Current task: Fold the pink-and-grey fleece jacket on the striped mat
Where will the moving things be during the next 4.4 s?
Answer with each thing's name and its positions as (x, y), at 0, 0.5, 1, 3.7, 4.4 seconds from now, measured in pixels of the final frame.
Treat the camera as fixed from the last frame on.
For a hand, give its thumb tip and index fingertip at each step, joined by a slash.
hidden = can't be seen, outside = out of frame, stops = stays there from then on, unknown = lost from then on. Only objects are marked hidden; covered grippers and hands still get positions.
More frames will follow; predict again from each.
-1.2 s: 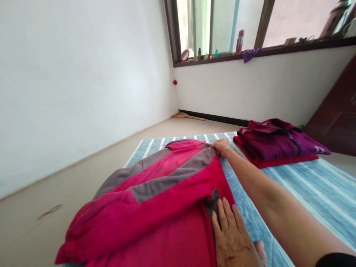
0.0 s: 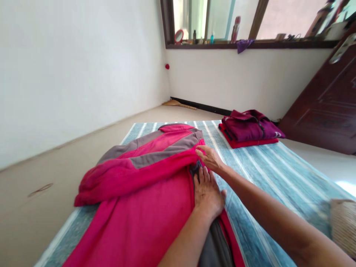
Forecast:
pink-and-grey fleece jacket: (159, 189) (163, 200) (155, 209) (147, 196) (151, 202)
left hand: (226, 190)/(211, 171) (214, 177)/(215, 177) (196, 170)/(200, 169) (41, 201)/(31, 187) (56, 153)/(45, 148)
right hand: (197, 151)/(194, 150) (222, 184)/(214, 180) (203, 189)/(199, 189) (178, 143)/(180, 140) (181, 175)/(180, 179)

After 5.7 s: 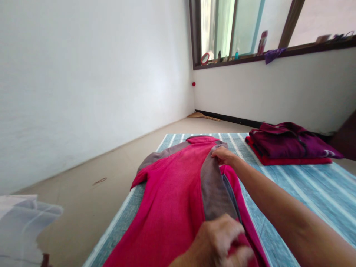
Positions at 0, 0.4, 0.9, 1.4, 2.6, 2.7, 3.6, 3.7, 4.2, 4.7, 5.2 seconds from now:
pink-and-grey fleece jacket: (185, 197) (184, 194) (184, 195) (185, 207) (189, 210) (188, 210) (188, 197) (189, 198) (189, 197) (193, 210) (188, 232)
left hand: (248, 257)/(244, 246) (233, 218)/(218, 192) (230, 216)/(219, 193) (215, 177)/(213, 170) (225, 175)/(215, 164) (225, 175)/(216, 165) (231, 164)/(220, 157) (231, 164)/(220, 156) (230, 159)/(218, 152) (238, 188)/(227, 174) (242, 209)/(228, 189)

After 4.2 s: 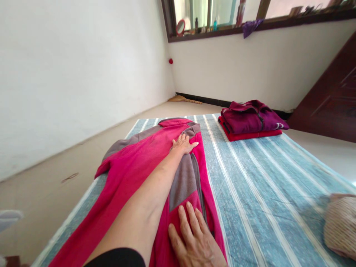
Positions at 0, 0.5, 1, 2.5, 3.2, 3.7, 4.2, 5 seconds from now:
pink-and-grey fleece jacket: (153, 182) (154, 190) (151, 205) (151, 215) (152, 211) (153, 209) (152, 208) (150, 212)
left hand: (199, 142)/(189, 136) (201, 167)/(193, 155) (201, 184)/(193, 169) (169, 246)/(153, 251) (168, 242)/(165, 233) (165, 244)/(158, 222) (161, 257)/(157, 227) (183, 226)/(182, 202)
right hand: outside/(168, 228) outside/(169, 230) outside/(170, 233) (188, 235)/(184, 217) (185, 243)/(184, 229) (177, 240)/(179, 211) (177, 239)/(178, 212) (190, 219)/(187, 211)

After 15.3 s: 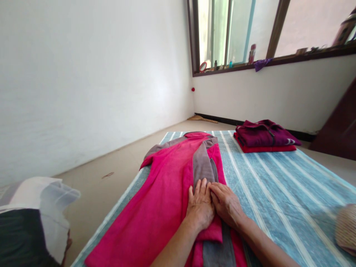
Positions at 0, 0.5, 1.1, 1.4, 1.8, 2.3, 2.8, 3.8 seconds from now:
pink-and-grey fleece jacket: (176, 191) (176, 191) (176, 191) (176, 191) (176, 191) (176, 191) (177, 179) (178, 166)
left hand: (211, 200)/(210, 184) (212, 199)/(210, 183) (212, 199)/(210, 184) (212, 199)/(210, 183) (212, 198)/(210, 184) (211, 198)/(210, 184) (208, 160)/(209, 158) (207, 155)/(206, 150)
right hand: (212, 192)/(207, 190) (213, 192)/(207, 189) (212, 192)/(207, 189) (213, 193)/(207, 189) (212, 192)/(207, 189) (212, 191)/(207, 189) (212, 191)/(206, 189) (208, 167)/(202, 162)

